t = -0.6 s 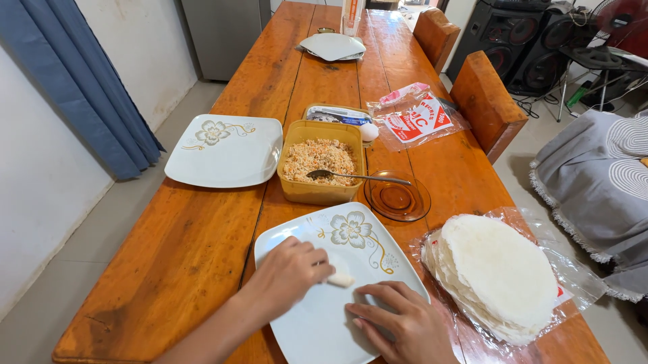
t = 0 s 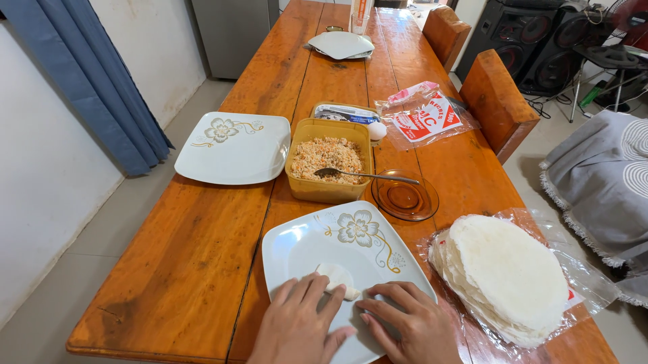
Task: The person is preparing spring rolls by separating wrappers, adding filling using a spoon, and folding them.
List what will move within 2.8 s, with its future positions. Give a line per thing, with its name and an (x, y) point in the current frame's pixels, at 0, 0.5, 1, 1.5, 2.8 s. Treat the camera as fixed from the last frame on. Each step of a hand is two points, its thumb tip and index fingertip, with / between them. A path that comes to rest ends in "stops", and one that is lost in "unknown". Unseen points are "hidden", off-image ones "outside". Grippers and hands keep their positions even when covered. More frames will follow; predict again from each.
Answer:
left hand: (355, 336)/(338, 288) (365, 354)/(336, 285) (357, 345)/(340, 282) (356, 337)/(340, 280) (357, 345)/(339, 284)
right hand: (368, 318)/(362, 305) (374, 324)/(365, 305) (418, 222)/(415, 190) (404, 221)/(403, 196) (347, 311)/(325, 255)

